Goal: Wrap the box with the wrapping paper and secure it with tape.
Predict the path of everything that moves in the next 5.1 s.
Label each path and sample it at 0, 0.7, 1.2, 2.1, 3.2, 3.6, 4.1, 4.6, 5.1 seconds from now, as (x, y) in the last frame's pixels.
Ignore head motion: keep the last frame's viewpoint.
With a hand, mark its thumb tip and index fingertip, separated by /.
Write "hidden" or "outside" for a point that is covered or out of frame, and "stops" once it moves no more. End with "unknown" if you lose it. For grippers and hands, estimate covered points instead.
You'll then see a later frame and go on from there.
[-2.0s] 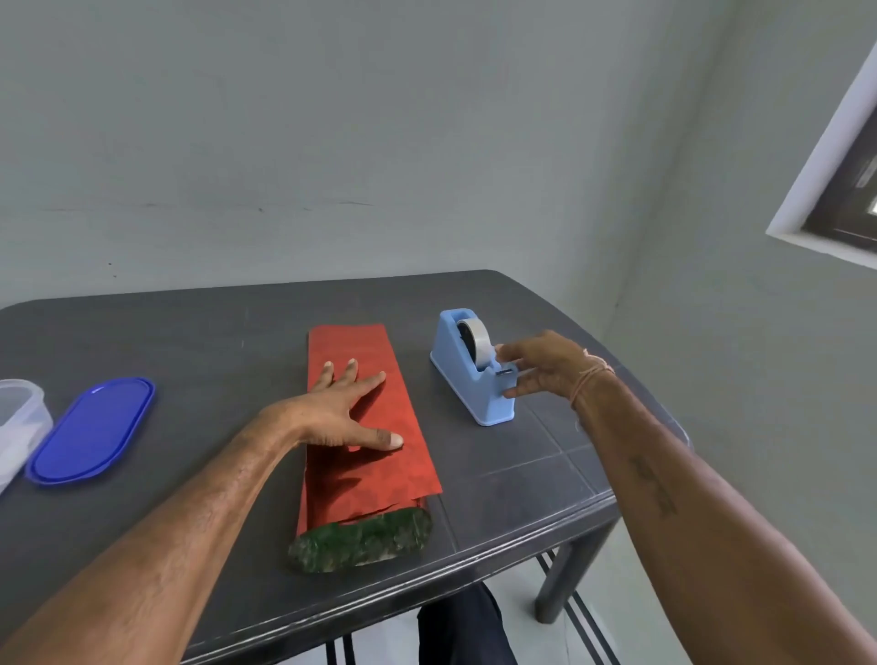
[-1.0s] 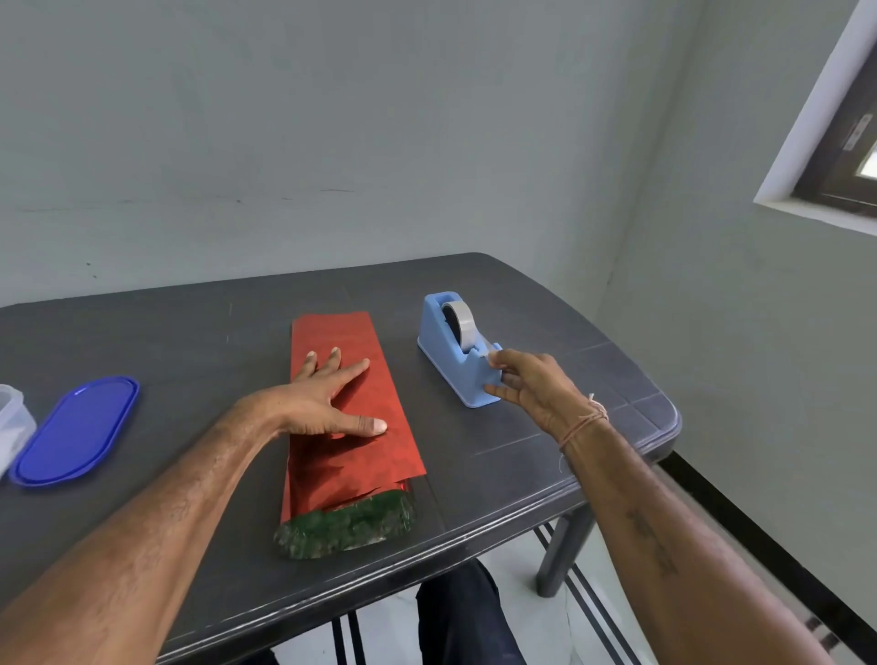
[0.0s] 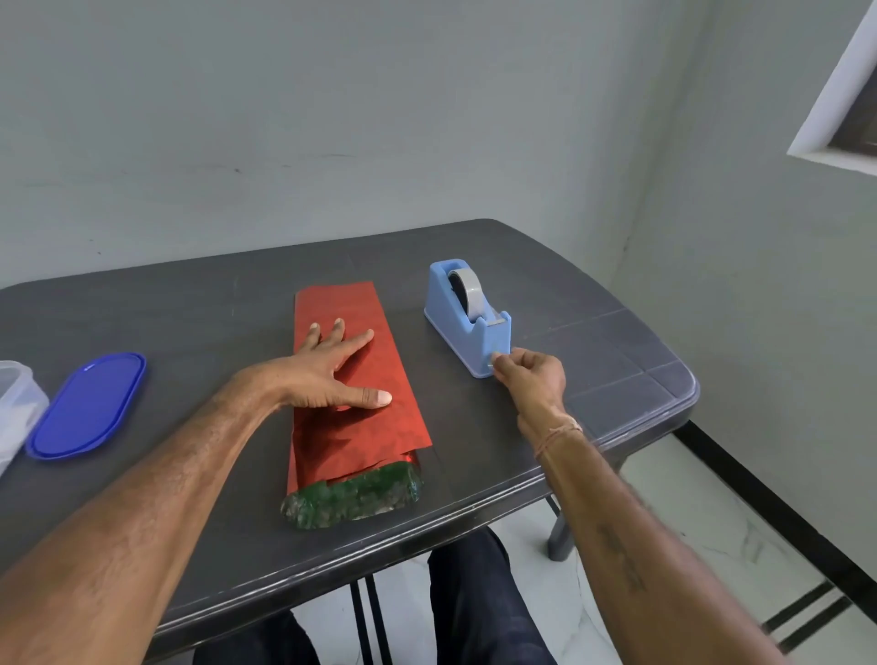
piece of clear tape: hidden (402, 368) (396, 388) (392, 383) hidden hidden hidden hidden hidden
left hand: (389, 403)/(373, 334) (393, 414)/(374, 334) (393, 420)/(371, 332) (393, 420)/(370, 332) (393, 419)/(371, 335) (408, 406)/(373, 336) (411, 418)/(371, 335) stops
right hand: (495, 357)/(496, 368) (399, 367)/(425, 385) (390, 386)/(419, 397) (385, 380)/(422, 391) (395, 393)/(412, 408) (401, 393)/(416, 405) (401, 400)/(408, 412) (405, 397)/(411, 412) (392, 378)/(414, 406)

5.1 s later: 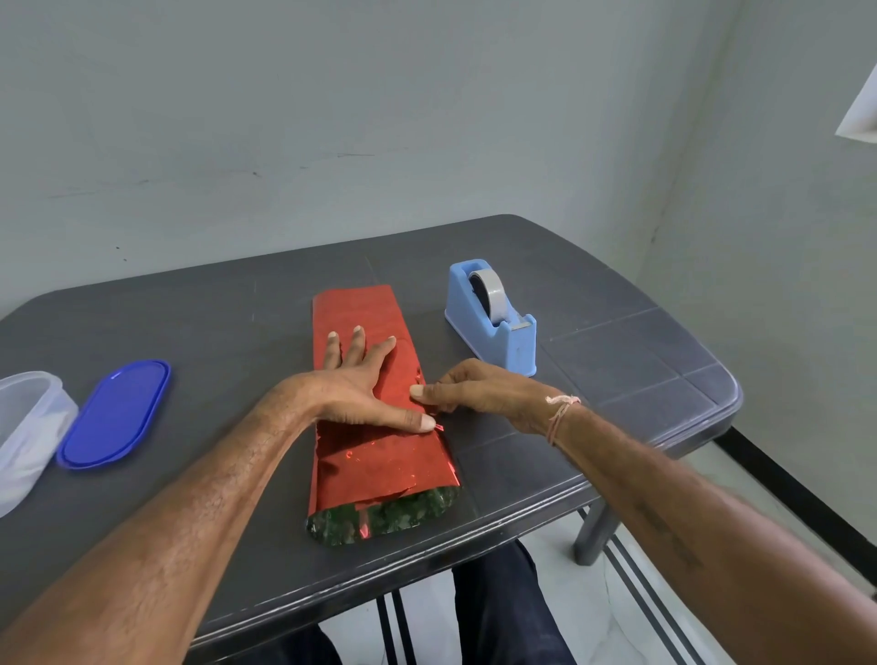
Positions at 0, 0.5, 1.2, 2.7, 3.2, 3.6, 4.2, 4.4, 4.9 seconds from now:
piece of clear tape: hidden hidden hidden hidden hidden hidden (506, 360) (422, 347) (399, 339)
left hand: (432, 431)/(390, 342) (432, 432)/(390, 344) (431, 434)/(391, 343) (426, 430)/(387, 340) (426, 430)/(388, 341) (426, 429)/(387, 339) (432, 392)/(394, 340) (403, 372)/(395, 339) (403, 385)/(394, 329)
right hand: (412, 388)/(435, 416) (421, 404)/(429, 417) (441, 398)/(438, 394) (512, 316)/(519, 319) (517, 325)/(521, 332) (523, 340)/(519, 354) (502, 359)/(498, 375) (434, 340)/(435, 364) (392, 339)/(412, 350)

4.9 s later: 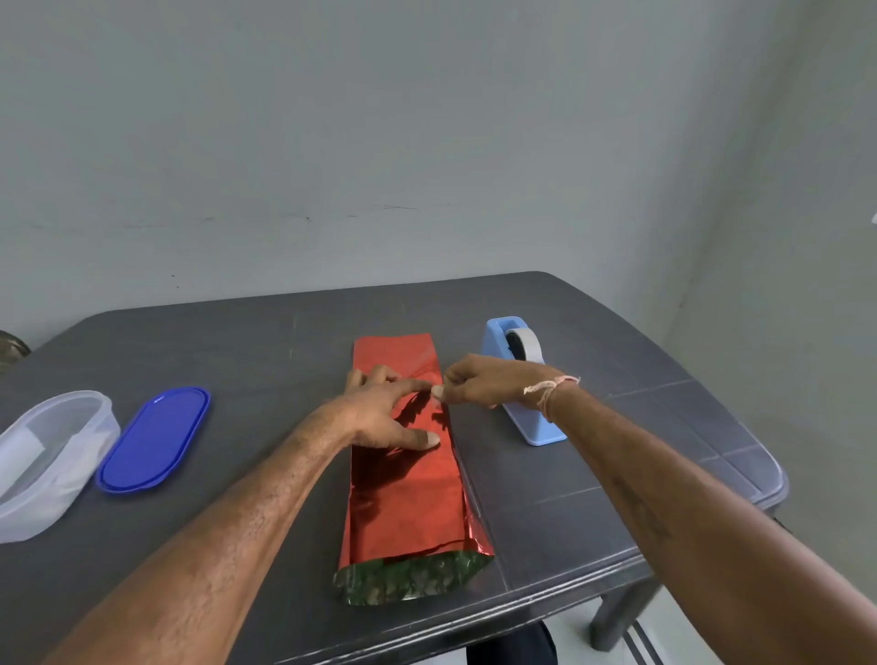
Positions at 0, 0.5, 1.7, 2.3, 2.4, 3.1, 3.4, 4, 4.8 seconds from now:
box wrapped in red foil paper: (403, 458) (402, 457) (400, 457) (399, 458) (403, 458) (397, 460) (393, 488) (381, 498) (385, 497)
left hand: (438, 438)/(431, 380) (438, 438)/(429, 381) (436, 437)/(430, 381) (434, 439)/(427, 382) (437, 439)/(430, 382) (433, 440)/(414, 372) (428, 463)/(411, 386) (417, 447)/(406, 394) (418, 448)/(405, 395)
right hand: (429, 390)/(448, 403) (426, 400)/(445, 409) (446, 401)/(449, 412) (433, 412)/(447, 412) (438, 410)/(452, 408) (432, 404)/(437, 414) (426, 428)/(429, 437) (539, 364)/(555, 371) (549, 385)/(552, 390)

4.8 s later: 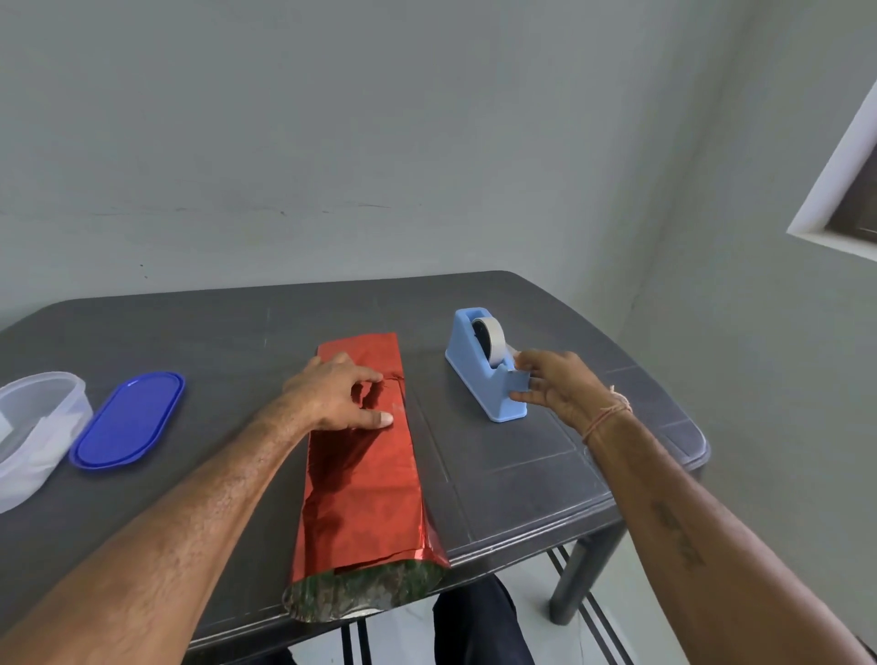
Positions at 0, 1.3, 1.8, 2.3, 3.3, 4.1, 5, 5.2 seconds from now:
piece of clear tape: hidden (515, 407) (412, 366) (397, 361) hidden hidden hidden hidden
left hand: (393, 419)/(381, 375) (396, 414)/(389, 370) (391, 418)/(395, 361) stops
right hand: (512, 366)/(515, 371) (515, 407)/(508, 421) (419, 366)/(425, 379) (395, 357)/(410, 375) (391, 369)/(397, 388) (397, 381)/(403, 394) (401, 395)/(413, 392) (393, 395)/(406, 389)

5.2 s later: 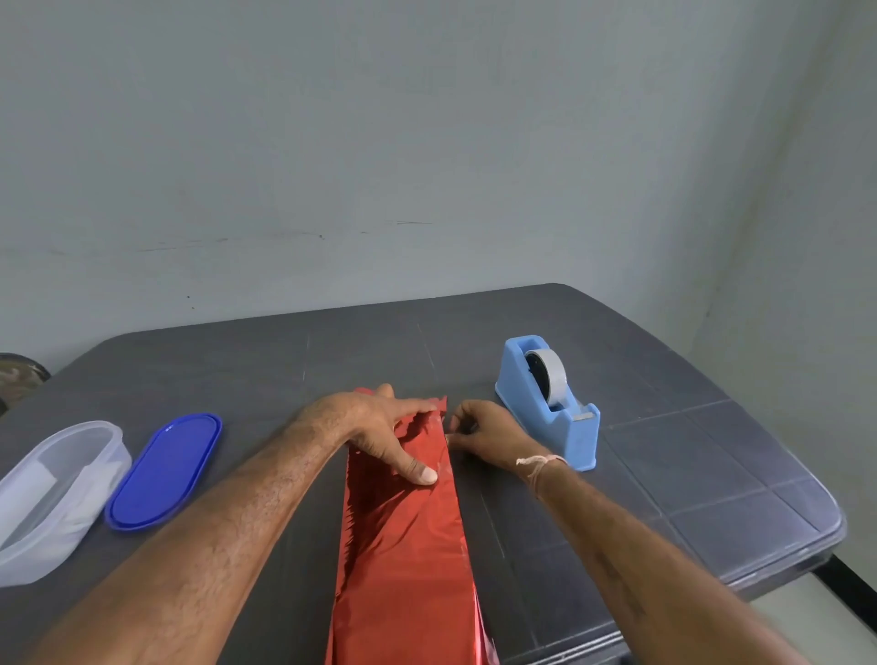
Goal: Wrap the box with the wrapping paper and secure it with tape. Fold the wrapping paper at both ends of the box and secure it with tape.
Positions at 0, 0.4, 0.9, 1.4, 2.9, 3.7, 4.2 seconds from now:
box wrapped in red foil paper: (401, 529) (404, 522) (411, 526) (405, 536) (376, 488) (423, 434) (424, 433)
left hand: (432, 481)/(434, 403) (431, 480)/(430, 399) (439, 478)/(421, 381) (433, 464)/(366, 423) (365, 411)/(366, 402) (374, 369)/(369, 368) (420, 401)/(358, 336)
right hand: (438, 442)/(453, 434) (427, 417)/(447, 411) (448, 422)/(464, 425) (428, 445)/(438, 464) (409, 392)/(441, 370) (441, 354)/(420, 350) (422, 416)/(440, 357)

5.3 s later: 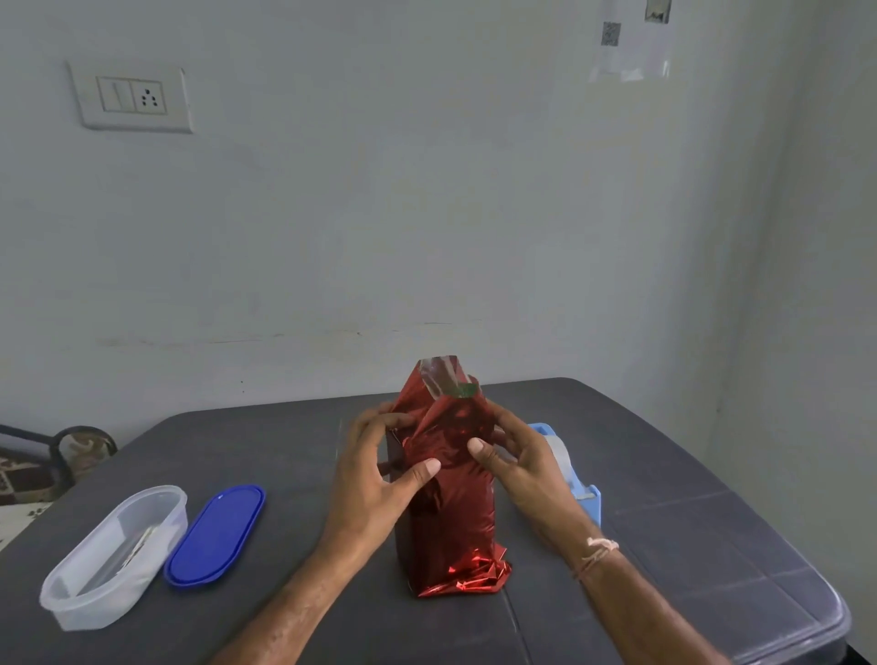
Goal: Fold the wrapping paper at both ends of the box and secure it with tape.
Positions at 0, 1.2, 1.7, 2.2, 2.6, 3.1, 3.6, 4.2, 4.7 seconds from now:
left hand: (440, 462)/(413, 418) (440, 445)/(442, 434) (425, 426)/(422, 405) (437, 423)/(431, 410) (440, 426)/(435, 411) (443, 425)/(437, 410) (436, 409)/(440, 380) (438, 418)/(443, 400) (436, 419)/(443, 400)
right hand: (471, 444)/(474, 405) (469, 453)/(458, 413) (459, 462)/(461, 397) (461, 466)/(458, 417) (462, 480)/(449, 424) (459, 481)/(447, 412) (458, 495)/(440, 422) (457, 494)/(447, 421) (463, 439)/(461, 438)

